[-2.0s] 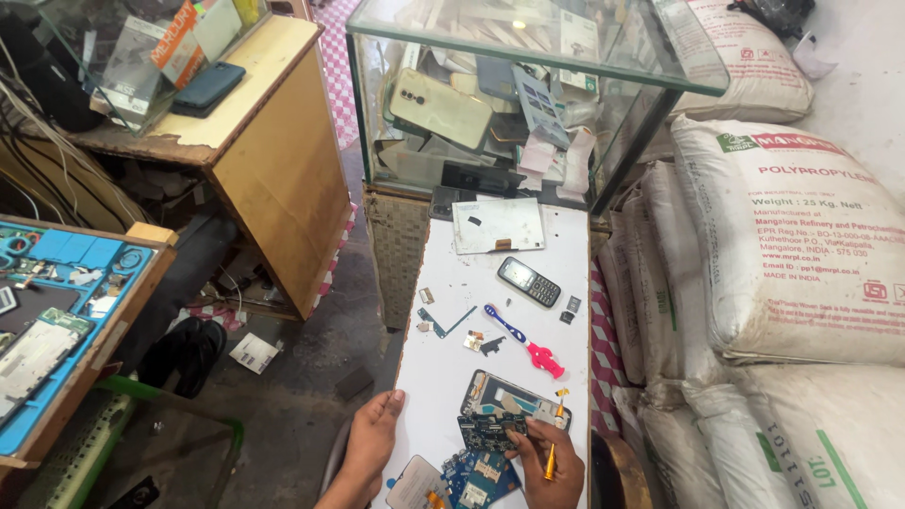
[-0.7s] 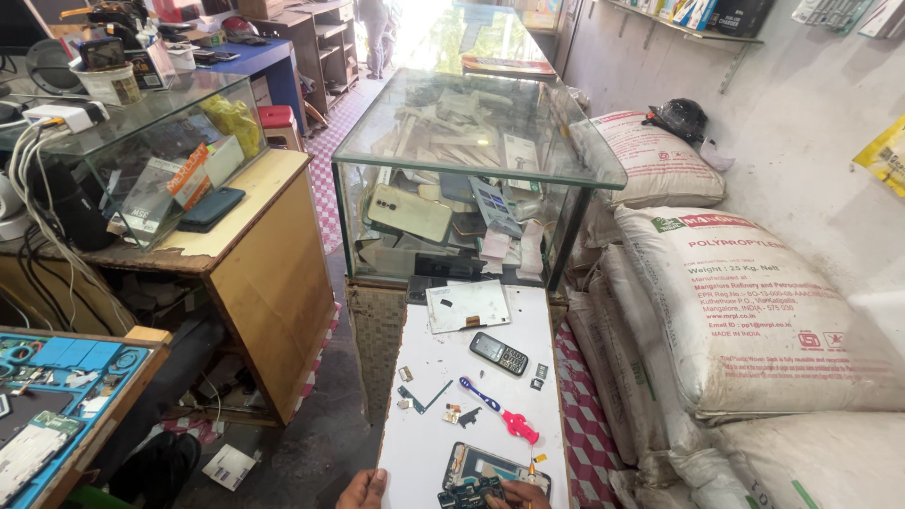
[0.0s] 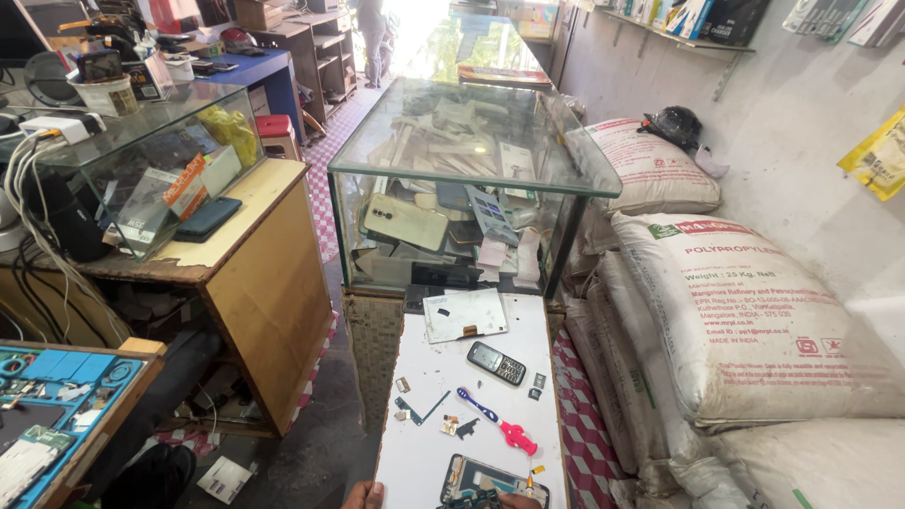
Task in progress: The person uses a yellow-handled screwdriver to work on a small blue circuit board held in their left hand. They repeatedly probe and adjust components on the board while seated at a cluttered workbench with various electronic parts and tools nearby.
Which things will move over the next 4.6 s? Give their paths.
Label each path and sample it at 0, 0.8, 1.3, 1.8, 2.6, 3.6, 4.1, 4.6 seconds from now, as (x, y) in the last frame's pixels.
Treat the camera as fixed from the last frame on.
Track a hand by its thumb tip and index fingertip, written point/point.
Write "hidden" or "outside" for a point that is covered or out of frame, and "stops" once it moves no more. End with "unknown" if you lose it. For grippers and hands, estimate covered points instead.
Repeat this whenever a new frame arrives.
left hand: (389, 445)/(390, 454) (386, 477)/(373, 460) (398, 485)/(374, 466) (400, 481)/(375, 461) (399, 475)/(377, 448) (451, 486)/(466, 467) (448, 476)/(469, 467) (452, 475)/(472, 466)
right hand: (482, 491)/(489, 470) (493, 503)/(498, 486) (492, 504)/(496, 484) (488, 505)/(491, 486) (502, 500)/(507, 486) (495, 492)/(499, 477) (499, 492)/(501, 480) (504, 493)/(504, 480)

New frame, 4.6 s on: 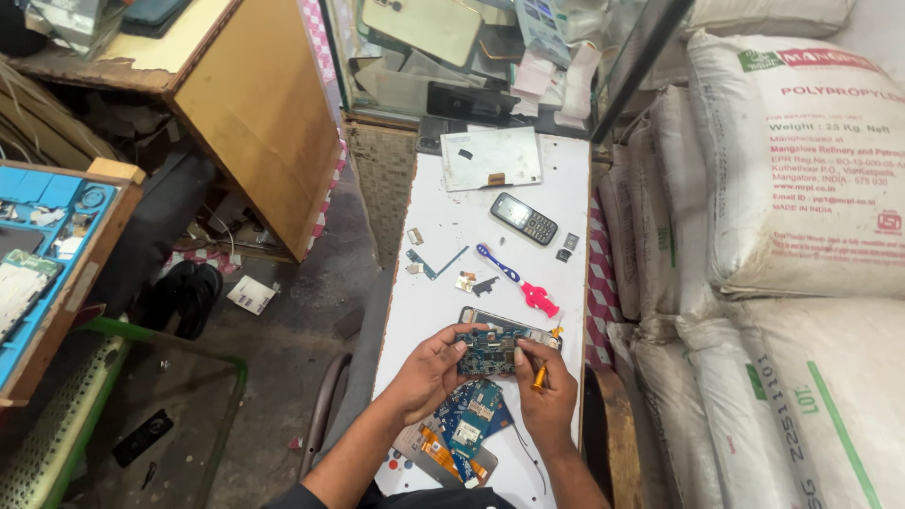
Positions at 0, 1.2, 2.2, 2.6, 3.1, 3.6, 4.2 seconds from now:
yellow-handled screwdriver: (547, 353) (518, 382) (520, 373) stops
right hand: (517, 358)/(517, 345) (531, 402)/(509, 366) (525, 371)/(507, 364) (527, 370)/(508, 361) (529, 372)/(511, 359) (522, 367)/(506, 354) (518, 368)/(505, 355)

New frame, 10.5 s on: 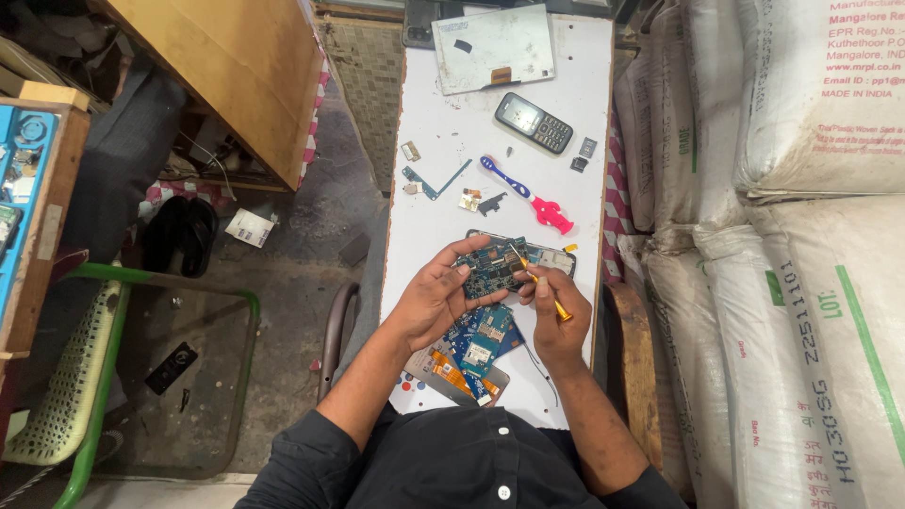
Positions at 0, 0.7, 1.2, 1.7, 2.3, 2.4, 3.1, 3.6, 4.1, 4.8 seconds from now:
yellow-handled screwdriver: (539, 283) (537, 282) (535, 284) (522, 284) (508, 295) stops
right hand: (541, 285)/(529, 269) (537, 284)/(526, 270) (529, 286)/(521, 272) (516, 289)/(509, 274) (500, 297)/(496, 285) (497, 300)/(492, 287) (498, 300)/(494, 287) (494, 302)/(491, 288) (490, 304)/(489, 287) (493, 304)/(493, 280)

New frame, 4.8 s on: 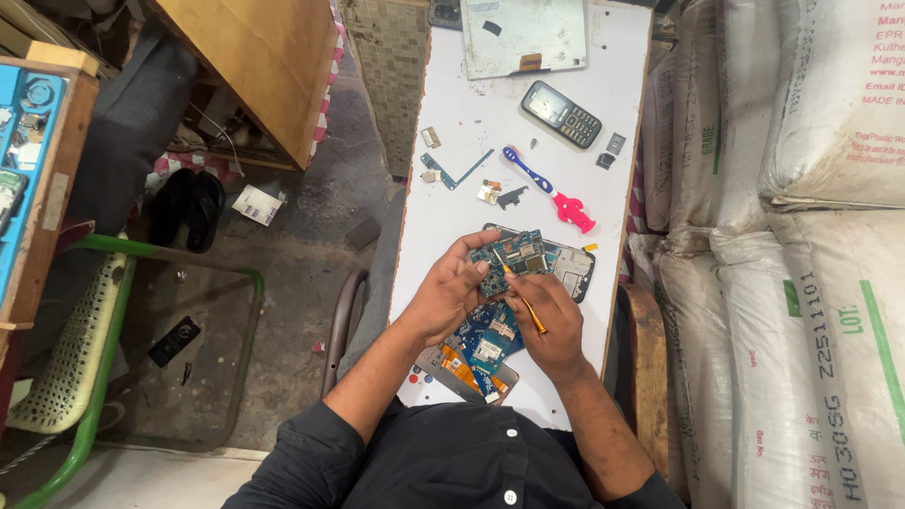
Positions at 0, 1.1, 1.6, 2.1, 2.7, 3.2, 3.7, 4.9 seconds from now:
left hand: (485, 260)/(499, 236) (467, 244)/(501, 231) (474, 251)/(500, 232) stops

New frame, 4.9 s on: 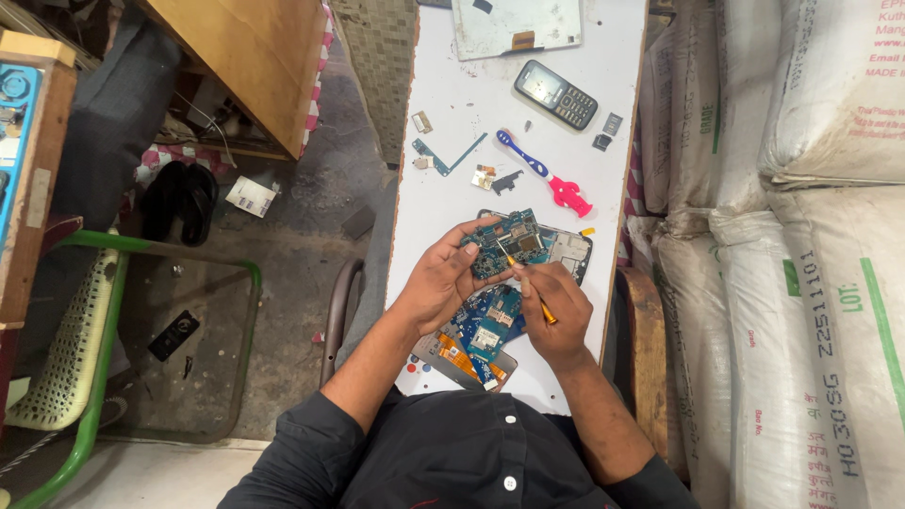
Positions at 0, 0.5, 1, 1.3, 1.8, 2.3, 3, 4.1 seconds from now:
yellow-handled screwdriver: (526, 281) (525, 283) (521, 284) (523, 283) (522, 283) (521, 283) (529, 291) (549, 257)
left hand: (473, 241)/(497, 222) (474, 242)/(497, 224) (474, 242)/(498, 223) (473, 242)/(497, 223) (474, 242)/(498, 224) (473, 243)/(497, 224) (475, 258)/(498, 243) (477, 255)/(499, 235)
right hand: (521, 280)/(516, 266) (519, 283)/(515, 270) (518, 283)/(514, 269) (520, 282)/(516, 266) (519, 281)/(516, 267) (517, 282)/(514, 270) (524, 283)/(523, 276) (545, 253)/(542, 244)

